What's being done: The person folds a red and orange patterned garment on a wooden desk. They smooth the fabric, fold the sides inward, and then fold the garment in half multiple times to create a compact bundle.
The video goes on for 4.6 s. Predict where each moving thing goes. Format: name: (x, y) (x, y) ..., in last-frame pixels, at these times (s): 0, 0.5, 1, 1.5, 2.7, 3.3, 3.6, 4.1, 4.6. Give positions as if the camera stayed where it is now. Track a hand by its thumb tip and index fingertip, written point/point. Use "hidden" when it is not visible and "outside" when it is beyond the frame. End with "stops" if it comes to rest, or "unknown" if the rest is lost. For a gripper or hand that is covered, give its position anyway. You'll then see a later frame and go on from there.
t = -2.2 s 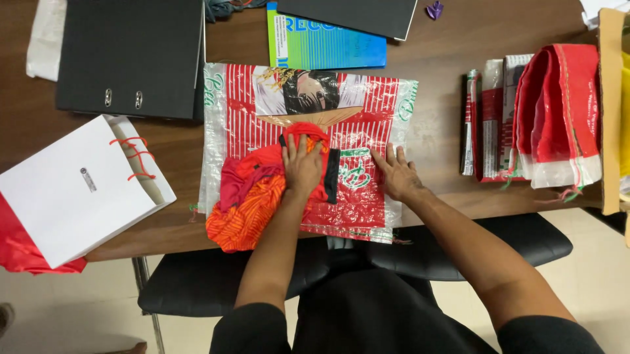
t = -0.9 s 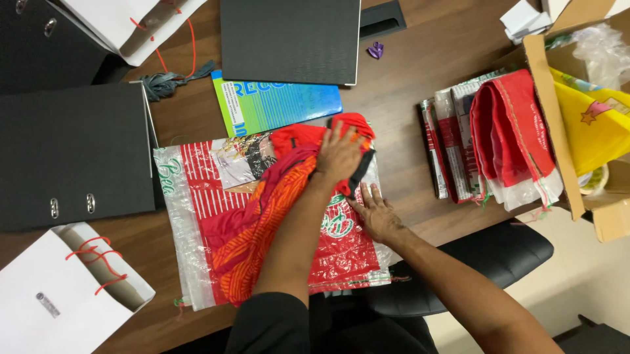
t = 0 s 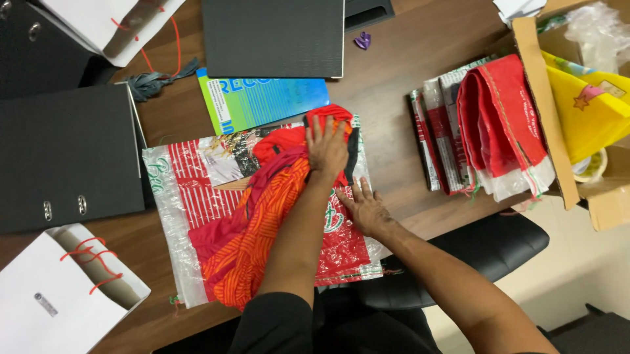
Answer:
red and orange patterned garment: (274, 202) (232, 218) (267, 216) (255, 233) (299, 246) (299, 287) (279, 308) outside outside
red and white Princess Bea rice sack: (271, 211) (271, 211) (271, 211) (271, 211) (271, 211) (271, 211) (271, 211) (281, 241) (303, 318)
left hand: (341, 141)/(342, 120) (267, 157)/(264, 142) (326, 157)/(326, 138) (292, 180)/(295, 164) (349, 200)/(350, 187) (358, 246)/(359, 232) (343, 293)/(351, 279) (301, 301)/(306, 290) (67, 323)/(46, 302)
right hand: (354, 217)/(337, 188) (355, 216)/(336, 190) (355, 215)/(339, 193) (355, 219)/(336, 190) (333, 153)/(335, 135) (319, 180)/(328, 150) (323, 183)/(327, 149) (362, 198)/(374, 179) (420, 227)/(427, 185)

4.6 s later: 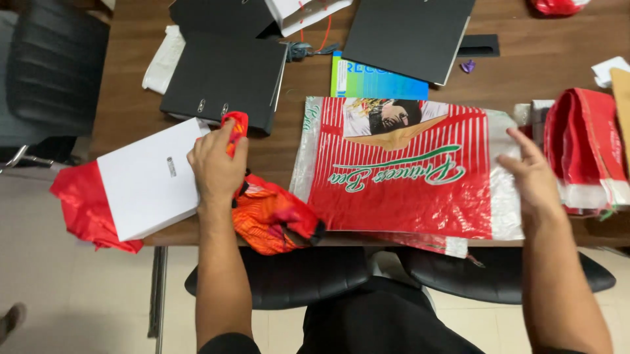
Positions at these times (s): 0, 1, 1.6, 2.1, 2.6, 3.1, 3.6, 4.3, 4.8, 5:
red and orange patterned garment: (266, 206) (252, 242) (252, 242) (252, 242) (252, 242) (252, 242) (252, 242) (252, 242) (260, 158) (277, 132)
red and white Princess Bea rice sack: (404, 172) (408, 123) (367, 125) (371, 153) (380, 157) (387, 134) (432, 41) (389, 142) (401, 144) (401, 144)
left hand: (241, 139)/(233, 122) (297, 115)/(299, 111) (228, 130)/(247, 125) (261, 148)/(261, 141) (244, 125)/(256, 123) (240, 80)/(246, 92) (237, 85)/(225, 88) (303, 186)/(297, 187) (271, 176)/(262, 174) (281, 166)/(278, 154)
right hand: (499, 159)/(511, 127) outside (476, 139)/(472, 136) (486, 133)/(480, 128) (519, 129)/(513, 124) (553, 80)/(556, 89) (606, 99)/outside (475, 196)/(475, 191) (440, 185)/(453, 167) (416, 188)/(424, 171)

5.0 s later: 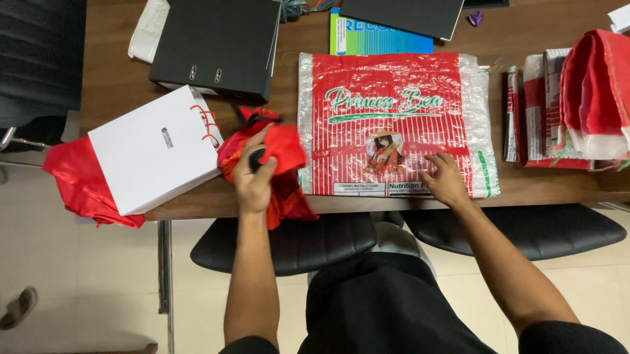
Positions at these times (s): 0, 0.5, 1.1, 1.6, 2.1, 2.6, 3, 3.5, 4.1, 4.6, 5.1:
red and orange patterned garment: (266, 162) (356, 113) (394, 74) (424, 40) (414, 21) (360, 6) (320, 5) (318, 54) (311, 74) (330, 67) (313, 22)
left hand: (276, 159)/(271, 145) (381, 170)/(373, 147) (382, 161)/(356, 140) (379, 134)/(361, 113) (373, 123)/(360, 101) (384, 101)/(379, 78) (341, 99)/(327, 82) (370, 129)/(372, 107) (351, 154)/(339, 140) (362, 143)/(354, 122) (355, 102)/(347, 82)
right hand: (420, 174)/(428, 156) (412, 163)/(416, 145) (399, 148)/(397, 116) (400, 148)/(397, 117) (403, 151)/(397, 116) (396, 161)/(403, 145) (396, 161)/(390, 123) (395, 164)/(389, 129) (391, 161)/(383, 122) (391, 150)/(378, 116) (381, 163)/(382, 134)

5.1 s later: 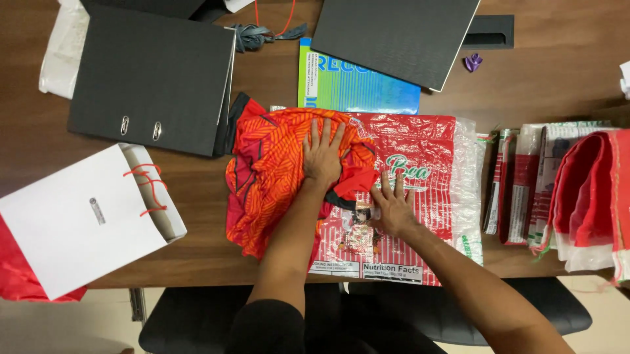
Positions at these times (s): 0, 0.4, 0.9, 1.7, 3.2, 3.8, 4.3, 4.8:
red and orange patterned garment: (285, 172) (271, 172) (273, 213) (283, 179) (294, 174) (288, 220) (296, 225) (312, 172)
left hand: (347, 149)/(340, 122) (306, 144)/(292, 119) (322, 229)/(308, 208) (322, 151)/(310, 123) (342, 152)/(346, 119) (351, 232)/(340, 215) (363, 231)/(350, 209) (364, 142)/(362, 109)
right hand: (368, 228)/(373, 188) (368, 228)/(372, 176) (367, 224)/(369, 172) (371, 224)/(377, 173) (368, 228)/(375, 181) (363, 218)/(368, 170) (408, 211)/(393, 166) (404, 215)/(392, 173)

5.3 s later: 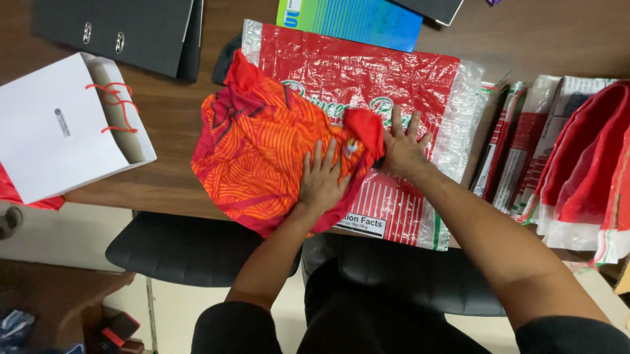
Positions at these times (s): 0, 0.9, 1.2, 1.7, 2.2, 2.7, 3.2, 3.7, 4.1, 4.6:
red and orange patterned garment: (281, 152) (292, 132) (299, 122) (305, 156) (317, 158) (367, 98) (324, 115) (298, 120) (321, 145) (299, 155)
left hand: (349, 177)/(338, 156) (358, 113)/(366, 82) (371, 102)/(377, 64) (376, 190)/(372, 166) (390, 165)/(396, 136) (445, 114)/(477, 86) (376, 122)/(379, 90) (352, 135)/(361, 103) (397, 189)/(407, 167) (350, 222)/(357, 203)
right hand: (372, 171)/(375, 120) (377, 170)/(387, 121) (400, 166)/(401, 137) (422, 175)/(425, 129) (432, 166)/(423, 126) (421, 179)/(427, 143) (410, 183)/(418, 142) (416, 135)/(424, 107) (406, 129)/(422, 109) (397, 134)/(421, 106)

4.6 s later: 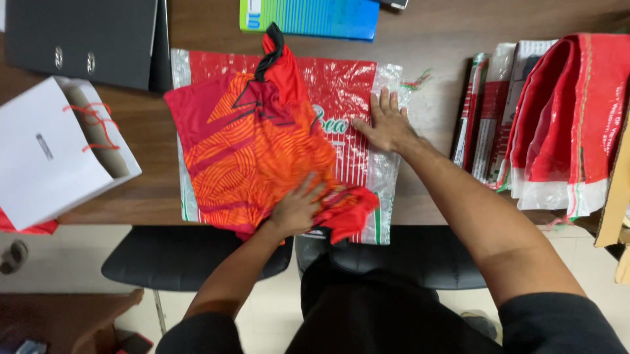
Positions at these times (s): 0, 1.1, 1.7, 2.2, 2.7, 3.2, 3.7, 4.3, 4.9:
red and orange patterned garment: (264, 152) (287, 161) (257, 172) (197, 173) (196, 174) (125, 207) (125, 207) (160, 194) (97, 246)
red and white Princess Bea rice sack: (293, 146) (293, 146) (293, 146) (293, 146) (301, 155) (278, 221) (336, 193) (358, 162) (358, 162)
left hand: (322, 212)/(326, 193) (349, 234)/(359, 210) (280, 197)/(265, 171) (213, 189)/(186, 170) (198, 180)/(189, 169) (192, 215)/(157, 178) (224, 158)/(217, 142) (221, 182)/(215, 182) (210, 223)/(202, 192)
right hand: (353, 121)/(375, 93) (348, 130)/(374, 92) (358, 124)/(379, 92) (336, 189)/(348, 159) (349, 230)/(344, 214) (421, 264)/(426, 257) (319, 206)/(323, 169) (312, 211)/(330, 176) (309, 209)/(327, 174)

